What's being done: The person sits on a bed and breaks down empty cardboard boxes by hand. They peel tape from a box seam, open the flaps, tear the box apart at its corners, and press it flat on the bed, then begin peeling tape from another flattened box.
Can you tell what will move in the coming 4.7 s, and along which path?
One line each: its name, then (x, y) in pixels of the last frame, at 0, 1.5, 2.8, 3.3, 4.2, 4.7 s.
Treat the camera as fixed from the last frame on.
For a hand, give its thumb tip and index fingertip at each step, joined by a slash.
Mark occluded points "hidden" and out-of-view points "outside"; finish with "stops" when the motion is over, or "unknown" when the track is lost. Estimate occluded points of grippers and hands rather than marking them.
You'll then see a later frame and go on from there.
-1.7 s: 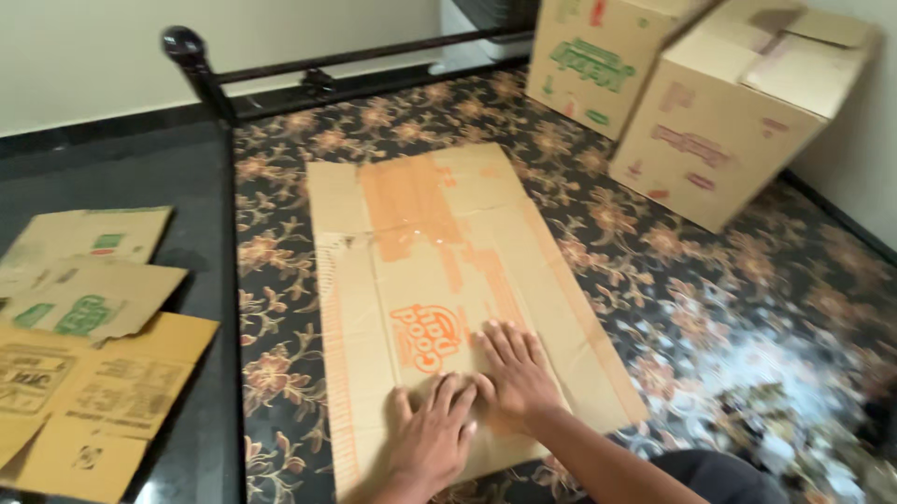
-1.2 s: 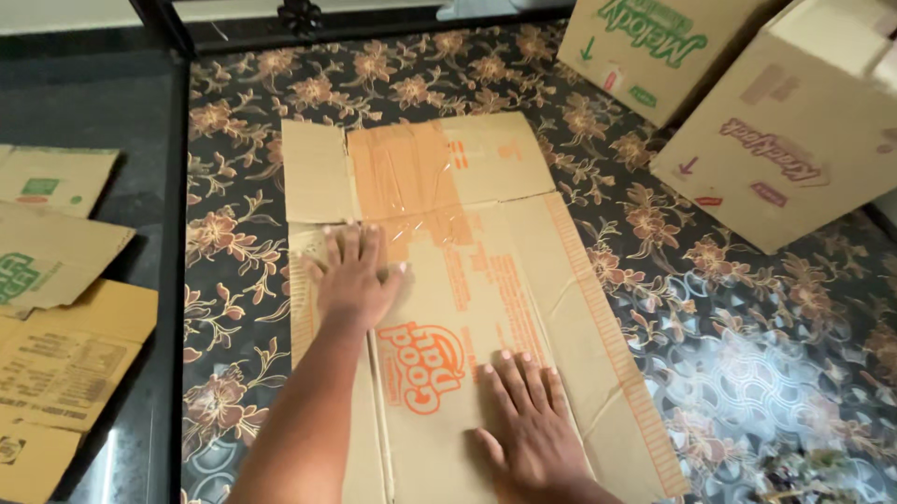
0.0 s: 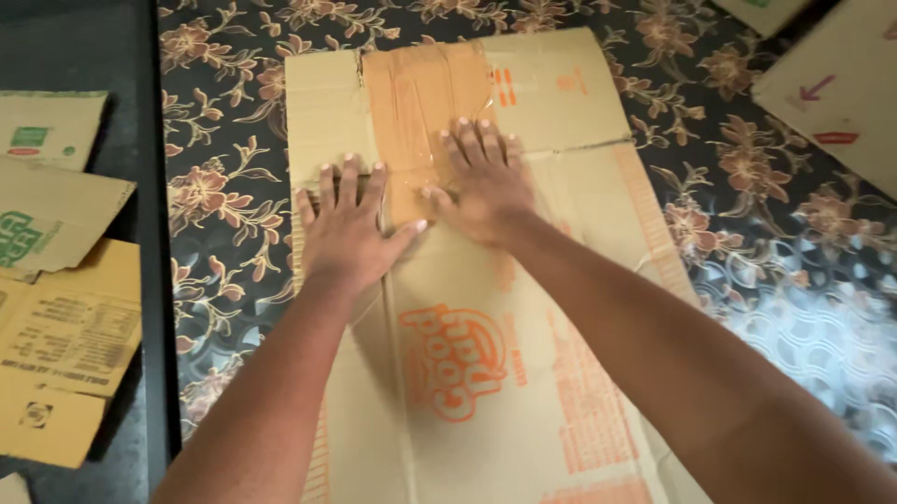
flattened Good Day cardboard box: (476, 294) (473, 319) (478, 316) (478, 320) (484, 314) (486, 311)
left hand: (419, 228)/(378, 166) (439, 169)/(417, 121) (455, 138)/(440, 86) (455, 127)/(454, 84) (392, 124)/(360, 88) (378, 151)/(357, 107)
right hand: (430, 195)/(448, 130) (451, 160)/(459, 106) (457, 137)/(475, 77) (458, 122)/(468, 73) (564, 120)/(602, 79) (562, 136)/(594, 91)

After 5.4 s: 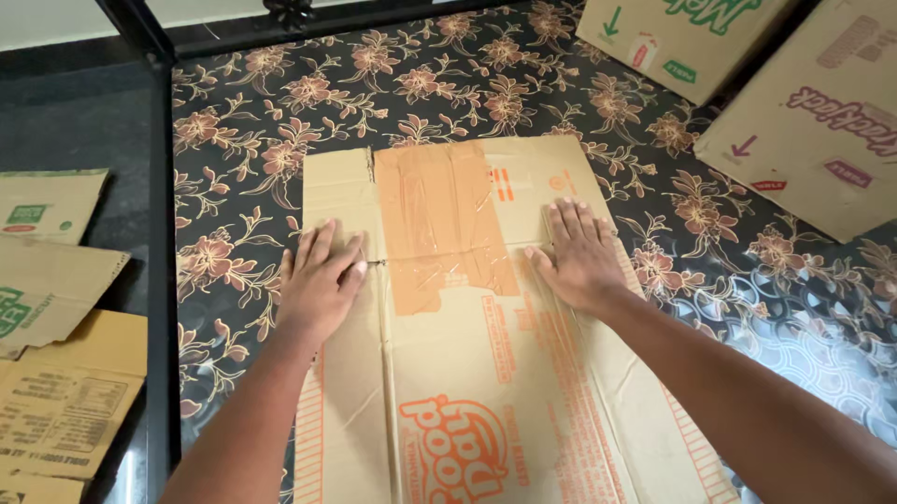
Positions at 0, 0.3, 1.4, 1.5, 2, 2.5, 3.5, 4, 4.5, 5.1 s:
flattened Good Day cardboard box: (474, 350) (470, 343) (533, 340) (567, 288) (728, 195) (499, 327) (454, 352) (457, 344) (454, 352) (444, 351)
left hand: (364, 262)/(362, 228) (369, 270)/(362, 238) (519, 492)/(457, 429) (524, 489)/(463, 427) (419, 412)/(427, 405) (494, 471)/(434, 403) (475, 436)/(439, 380) (483, 444)/(439, 388) (477, 431)/(431, 377) (563, 462)/(517, 398)
right hand: (532, 249)/(557, 204) (528, 272)/(553, 223) (687, 374)/(688, 370) (741, 332)/(744, 329) (609, 400)/(613, 358) (566, 442)/(576, 380) (490, 406)/(498, 334) (515, 313)/(537, 256) (563, 415)/(582, 351) (562, 416)/(578, 349)

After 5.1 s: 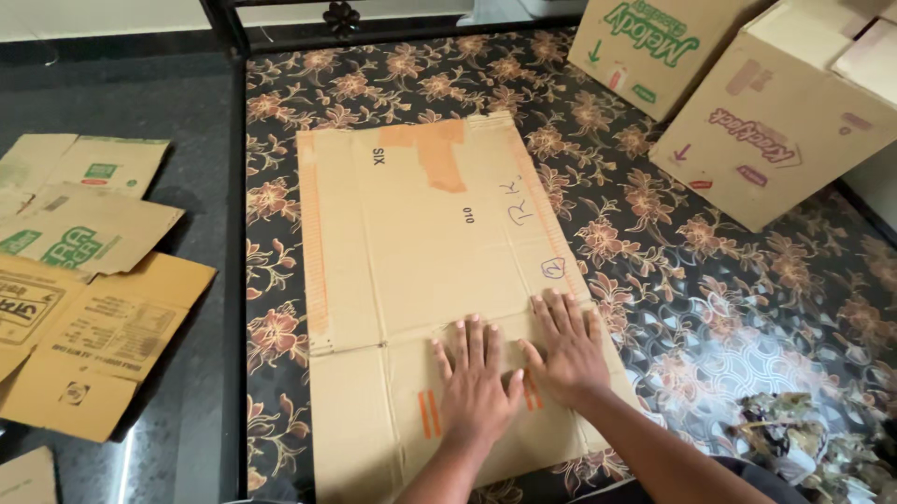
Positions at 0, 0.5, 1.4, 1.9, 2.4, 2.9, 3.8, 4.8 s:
flattened Good Day cardboard box: (437, 287) (440, 288) (451, 296) (479, 292) (485, 275) (484, 294) (418, 381) hidden
left hand: (519, 373)/(489, 324) (539, 418)/(499, 358) (375, 392)/(342, 377) (394, 360)/(367, 363) (381, 320)/(381, 327) (366, 353)/(398, 339) (448, 404)/(464, 396) outside
right hand: (524, 344)/(541, 296) (523, 336)/(539, 291) (514, 365)/(542, 327) (531, 358)/(558, 326) (536, 402)/(540, 395) (552, 361)/(543, 364) (513, 361)/(488, 352) (469, 382)/(445, 364)

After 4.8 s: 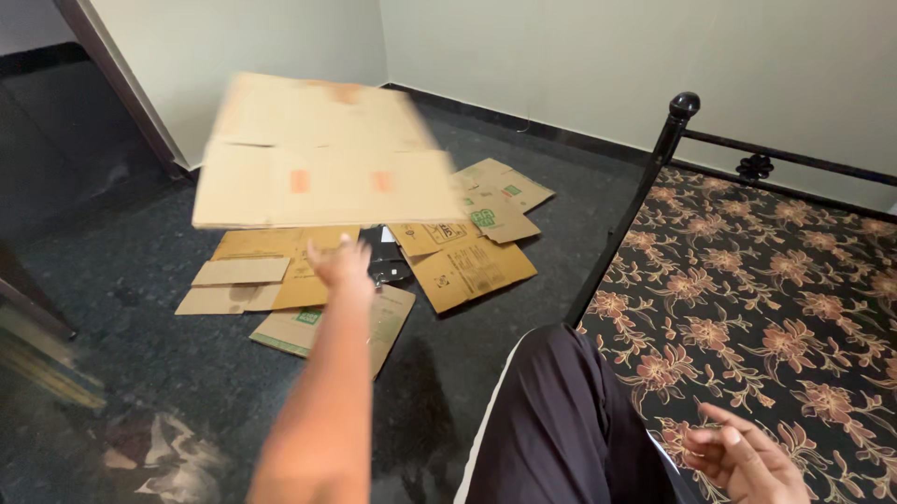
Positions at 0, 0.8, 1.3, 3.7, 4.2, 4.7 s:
flattened Good Day cardboard box: (325, 151) (216, 206) hidden hidden hidden hidden
left hand: (351, 226)/(331, 237) (489, 284)/(488, 274) (616, 374)/(594, 361) unknown
right hand: (733, 434)/(712, 413) (710, 427)/(692, 412) (734, 356)/(711, 343) outside outside outside

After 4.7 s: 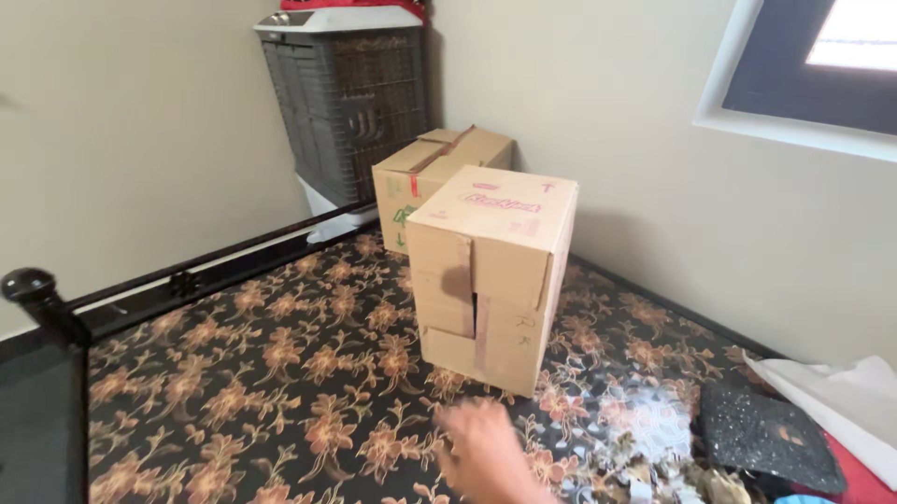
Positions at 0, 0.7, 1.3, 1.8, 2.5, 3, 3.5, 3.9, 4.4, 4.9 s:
Krackjack cardboard box with purple print: (493, 273) (477, 259) (459, 334) (444, 334) (396, 368) (371, 408) outside outside outside outside
right hand: (441, 444)/(448, 417) (471, 322)/(486, 256) outside (423, 396)/(436, 333) outside/(354, 494) (490, 461)/(520, 412) outside (432, 425)/(416, 398) (429, 437)/(416, 408) (425, 449)/(413, 416)

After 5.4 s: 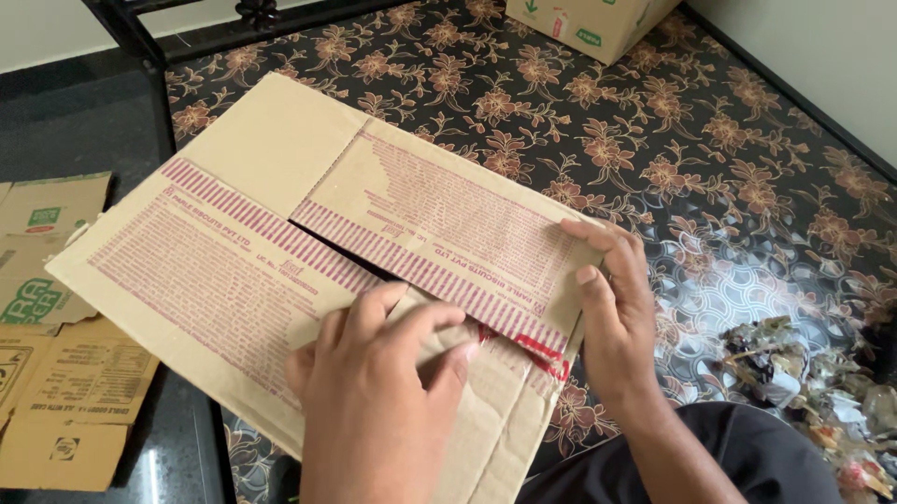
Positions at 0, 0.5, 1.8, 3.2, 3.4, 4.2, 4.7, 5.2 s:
Krackjack cardboard box with purple print: (329, 287) (336, 285) (329, 286) (356, 284) (360, 288) (357, 286) (346, 273) (342, 277)
small strip of red tape: (537, 347) (537, 347) (553, 351) (518, 278) (530, 290) (536, 424) (563, 394) hidden
left hand: (465, 355)/(448, 322) (476, 331)/(458, 334) (590, 414)/(587, 408) (520, 296)/(488, 255) (525, 293)/(483, 244) (513, 289)/(480, 253) (407, 262)/(379, 252) (433, 291)/(398, 286)
right hand: (585, 276)/(568, 230) (585, 280)/(565, 234) (588, 277)/(563, 235) (518, 293)/(514, 281) (541, 295)/(536, 308) (545, 448)/(531, 417) (572, 402)/(557, 388) (634, 303)/(619, 320)

